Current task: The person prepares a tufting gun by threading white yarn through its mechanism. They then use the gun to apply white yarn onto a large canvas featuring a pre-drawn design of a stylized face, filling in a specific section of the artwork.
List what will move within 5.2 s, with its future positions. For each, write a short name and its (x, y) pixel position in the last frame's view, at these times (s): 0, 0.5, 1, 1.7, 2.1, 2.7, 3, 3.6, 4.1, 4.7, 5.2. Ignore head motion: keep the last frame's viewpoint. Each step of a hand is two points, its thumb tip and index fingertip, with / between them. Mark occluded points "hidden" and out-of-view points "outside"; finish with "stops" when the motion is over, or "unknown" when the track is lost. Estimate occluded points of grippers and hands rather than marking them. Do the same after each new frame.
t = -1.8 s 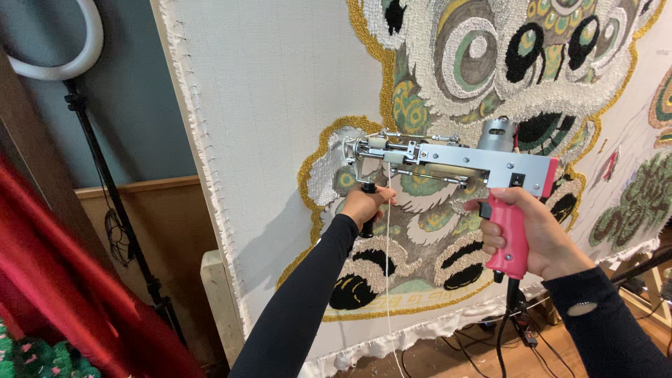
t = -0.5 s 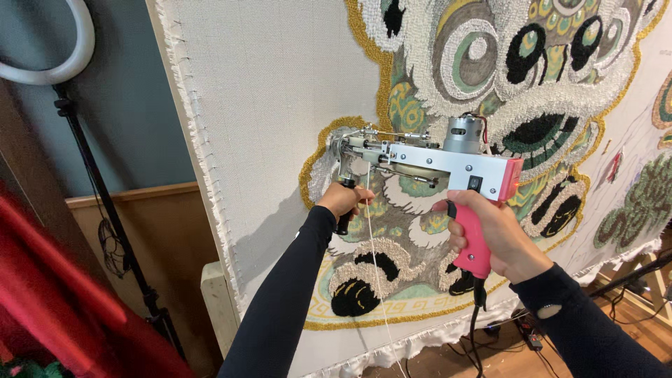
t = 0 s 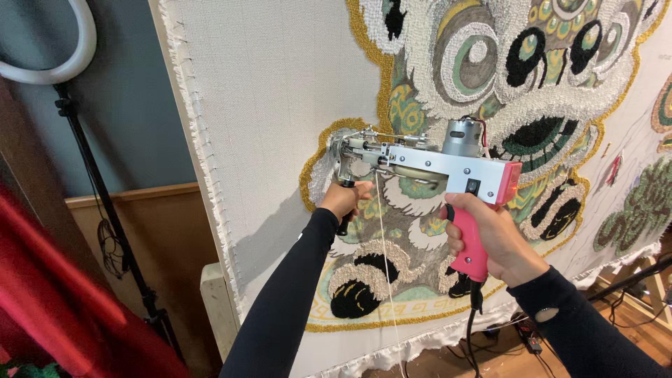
pink and silver tufting gun: (444, 166) (447, 167) (451, 167) (453, 167) (482, 168) (511, 169) (502, 173) (488, 171) (476, 165) (453, 166) (452, 166)
white yarn strand: (385, 257) (421, 257) (418, 257) (424, 257) (428, 257) (422, 263) (420, 267) (407, 266) (404, 263) (400, 261) (417, 256)
left hand: (370, 185)/(368, 186) (369, 182)/(368, 186) (370, 180)/(367, 188) (374, 181)/(371, 184) (396, 187)/(399, 186) (415, 191)/(416, 195) (410, 192)/(415, 195) (401, 199)/(402, 207) (395, 197)/(396, 204) (387, 188)/(386, 195) (381, 179)/(384, 187)
right hand: (452, 198)/(447, 211) (453, 198)/(446, 214) (455, 198)/(447, 214) (459, 199)/(443, 214) (499, 201)/(468, 212) (534, 205)/(495, 217) (523, 206)/(487, 220) (509, 204)/(475, 218) (496, 197)/(466, 210) (466, 199)/(449, 211) (461, 199)/(454, 210)

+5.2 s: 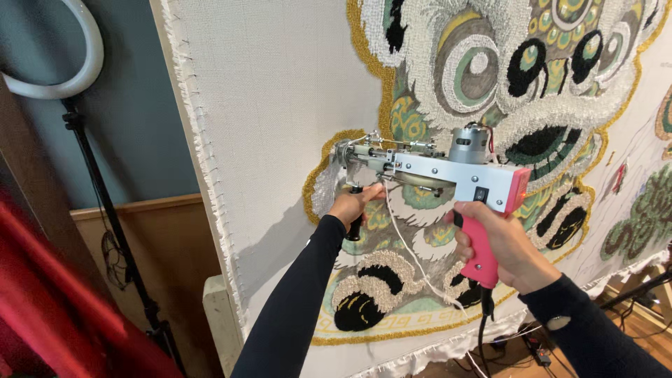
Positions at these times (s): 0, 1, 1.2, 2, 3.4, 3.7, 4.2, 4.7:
pink and silver tufting gun: (452, 173) (453, 172) (455, 173) (512, 183) (491, 181) (489, 180) (457, 176) (451, 172)
white yarn strand: (417, 265) (410, 255) (422, 253) (419, 283) (404, 284) (403, 284) (398, 281) (414, 272)
left hand: (379, 186)/(382, 194) (377, 182)/(380, 190) (377, 182)/(380, 191) (415, 199)/(415, 204) (401, 212)/(398, 219) (399, 210)/(399, 218) (387, 196)/(385, 202) (376, 185)/(376, 187)
right hand: (461, 208)/(453, 219) (462, 205)/(456, 218) (463, 205)/(455, 220) (540, 221)/(496, 231) (514, 216)/(477, 228) (512, 214)/(475, 228) (476, 212)/(454, 223) (460, 207)/(452, 221)

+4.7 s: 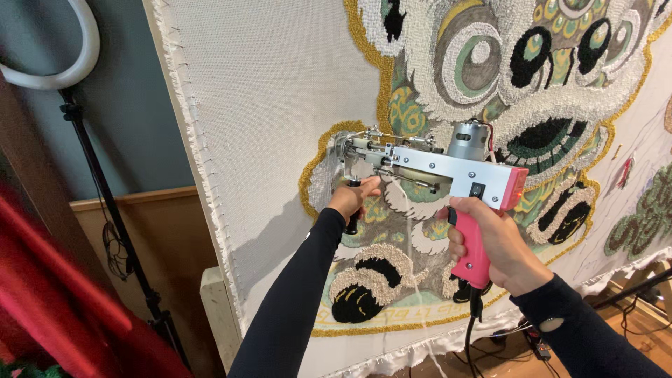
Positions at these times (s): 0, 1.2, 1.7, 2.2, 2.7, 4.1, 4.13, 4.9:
pink and silver tufting gun: (449, 168) (456, 166) (496, 164) (503, 165) (489, 170) (447, 165) stops
white yarn strand: (413, 268) (412, 262) (423, 269) (428, 267) (414, 272) (407, 265) (407, 265) (426, 259)
left hand: (376, 181)/(376, 183) (379, 176)/(379, 178) (409, 184)/(408, 184) (410, 186)/(411, 188) (403, 196)/(403, 201) (380, 184)/(379, 194) (379, 184)/(378, 193) (375, 177)/(379, 186)
right hand: (457, 203)/(449, 217) (462, 200)/(440, 213) (515, 197)/(480, 212) (525, 200)/(486, 213) (509, 202)/(475, 217) (455, 199)/(437, 212) (454, 199)/(436, 212) (455, 202)/(448, 214)

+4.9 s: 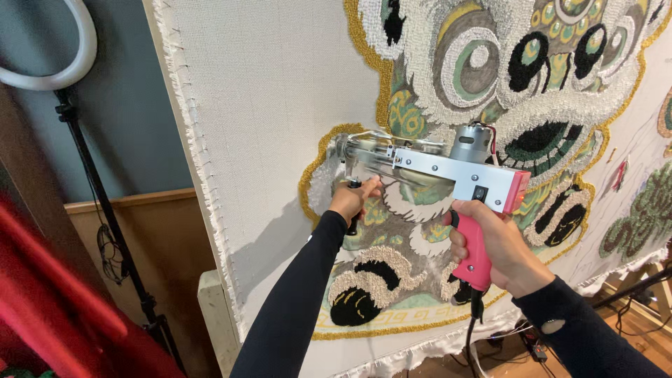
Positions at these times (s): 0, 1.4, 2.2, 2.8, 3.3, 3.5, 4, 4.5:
pink and silver tufting gun: (452, 170) (494, 176) (520, 178) (554, 165) (499, 104) (476, 112) (484, 183) (483, 179)
white yarn strand: (425, 262) (441, 268) (446, 271) (462, 280) (501, 258) (505, 249) (577, 172) (452, 254)
left hand: (375, 179)/(379, 188) (410, 188)/(408, 187) (426, 192)/(428, 195) (444, 194)/(452, 196) (388, 155)/(396, 158) (374, 162)/(384, 165) (379, 203)/(387, 208) (372, 194)/(379, 200)
right hand: (460, 205)/(453, 217) (514, 211)/(477, 221) (549, 218)/(508, 225) (537, 239)/(490, 228) (567, 318)/(593, 334) (592, 307)/(617, 318) (598, 264)/(614, 260) (593, 211)/(603, 197)

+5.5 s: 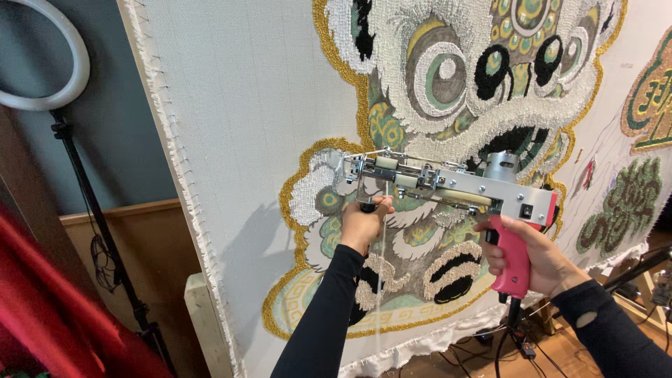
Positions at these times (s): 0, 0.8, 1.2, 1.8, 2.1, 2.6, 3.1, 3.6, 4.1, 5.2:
pink and silver tufting gun: (491, 189) (487, 175) (481, 177) (477, 178) (474, 179) (479, 183) (473, 184) (466, 184) (449, 179) (422, 177)
white yarn strand: (381, 273) (383, 271) (385, 274) (377, 275) (380, 275) (383, 276) (385, 277) (378, 279) (375, 276) (362, 271)
left hand: (389, 200)/(391, 201) (389, 195)/(391, 200) (384, 200)/(386, 209) (384, 200)/(376, 212) (384, 201)/(374, 211) (390, 200)/(383, 202) (384, 204)/(382, 206) (380, 205)/(376, 209) (372, 200)/(371, 202) (357, 187)/(359, 193)
right hand: (505, 219)/(478, 229) (499, 205)/(477, 218) (491, 206)/(471, 219) (487, 208)/(467, 220) (484, 209)/(466, 220) (492, 213)/(470, 224) (484, 216)/(464, 226) (475, 214)/(458, 227) (456, 208)/(451, 212) (421, 214)/(422, 218)

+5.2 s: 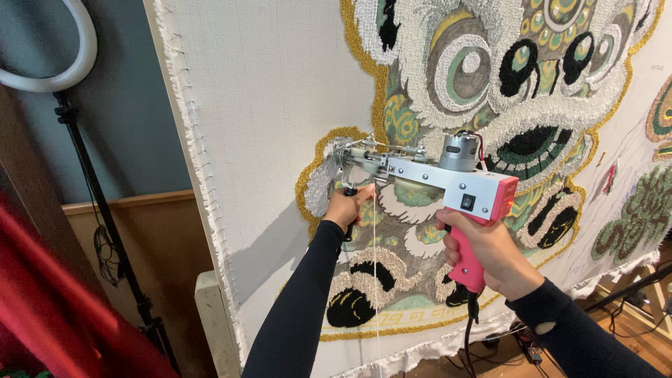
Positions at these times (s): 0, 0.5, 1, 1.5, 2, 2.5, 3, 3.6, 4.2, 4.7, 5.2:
pink and silver tufting gun: (441, 178) (442, 177) (444, 178) (445, 175) (445, 173) (449, 175) (502, 172) (498, 183) (486, 180) (447, 177) (443, 177)
white yarn strand: (375, 271) (392, 278) (389, 268) (394, 268) (381, 267) (384, 265) (402, 270) (397, 276) (389, 275) (372, 272) (368, 269)
left hand: (372, 187)/(373, 193) (371, 181)/(371, 190) (371, 181)/(372, 190) (371, 179)/(370, 189) (371, 178)/(370, 187) (374, 182)/(373, 189) (405, 190)/(406, 195) (403, 201)/(403, 207) (395, 204)/(395, 210) (376, 191)/(376, 197) (371, 188)/(372, 191)
right hand: (443, 216)/(443, 219) (440, 215)/(440, 223) (442, 214)/(442, 225) (442, 213)/(440, 225) (444, 211)/(437, 220) (451, 212)/(438, 220) (515, 209)/(485, 216) (513, 219)/(483, 227) (501, 215)/(474, 224) (452, 212)/(441, 221) (444, 213)/(444, 215)

